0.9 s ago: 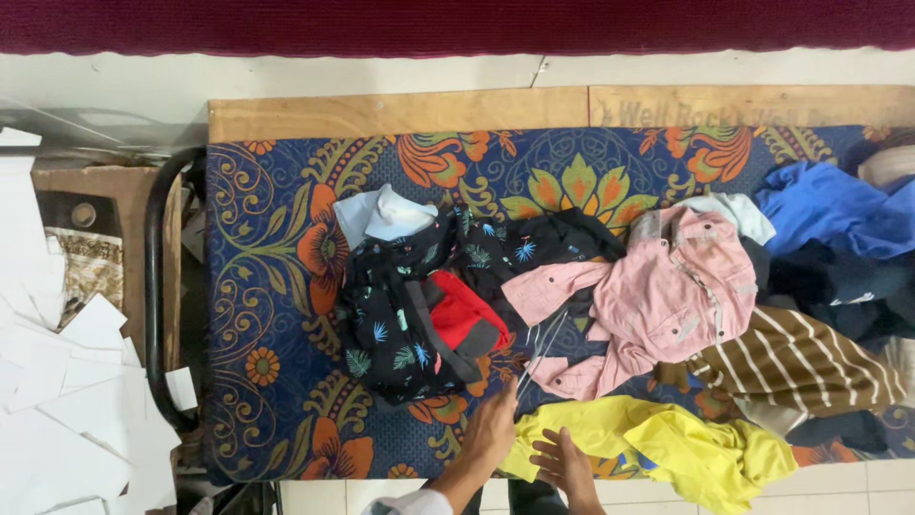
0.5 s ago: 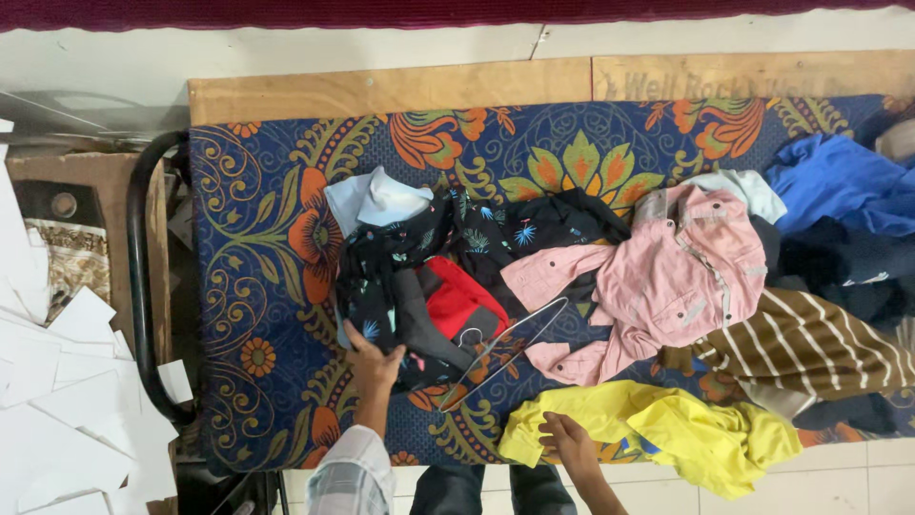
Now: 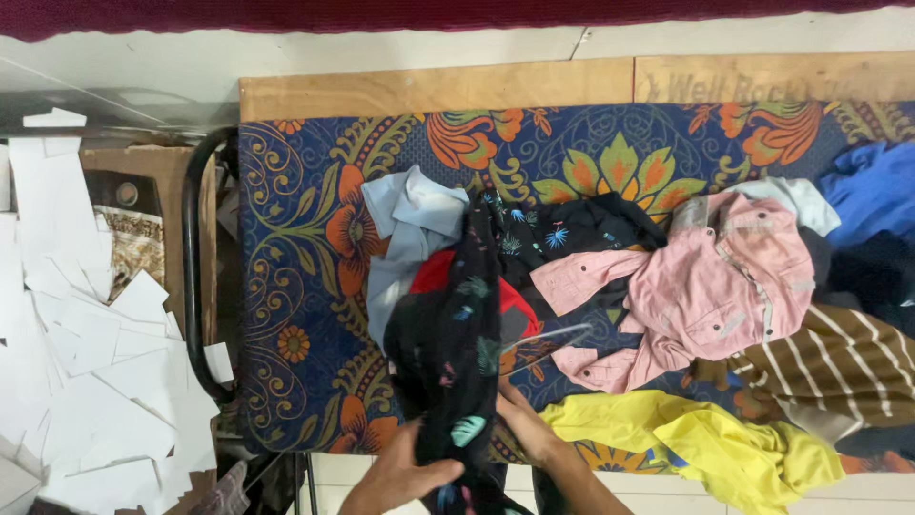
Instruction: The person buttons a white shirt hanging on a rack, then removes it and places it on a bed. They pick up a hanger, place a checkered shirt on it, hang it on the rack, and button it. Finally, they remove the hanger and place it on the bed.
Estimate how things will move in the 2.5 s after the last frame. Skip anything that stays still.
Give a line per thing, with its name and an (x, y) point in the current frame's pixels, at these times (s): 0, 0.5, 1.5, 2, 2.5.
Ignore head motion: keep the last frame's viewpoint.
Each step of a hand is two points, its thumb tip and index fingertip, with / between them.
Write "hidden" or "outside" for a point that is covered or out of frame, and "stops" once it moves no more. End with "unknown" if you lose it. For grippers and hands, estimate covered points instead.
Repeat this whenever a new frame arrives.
wire hanger: (536, 345) (548, 338) (568, 326) (559, 328) (547, 330)
black leaf-print shirt: (455, 351) (557, 442) (467, 237) stops
pink button-up shirt: (715, 286) (715, 286) (715, 286) (683, 274) (642, 290)
gray and red garment: (429, 308) (498, 391) (482, 300) stops
left hand: (454, 461)/(456, 428) outside (529, 357)/(526, 338) (529, 367)/(525, 360) (509, 331)/(510, 322)
right hand: (491, 388)/(482, 372) outside (618, 507)/(616, 483) (717, 340)/(739, 318) (645, 322)/(640, 326)

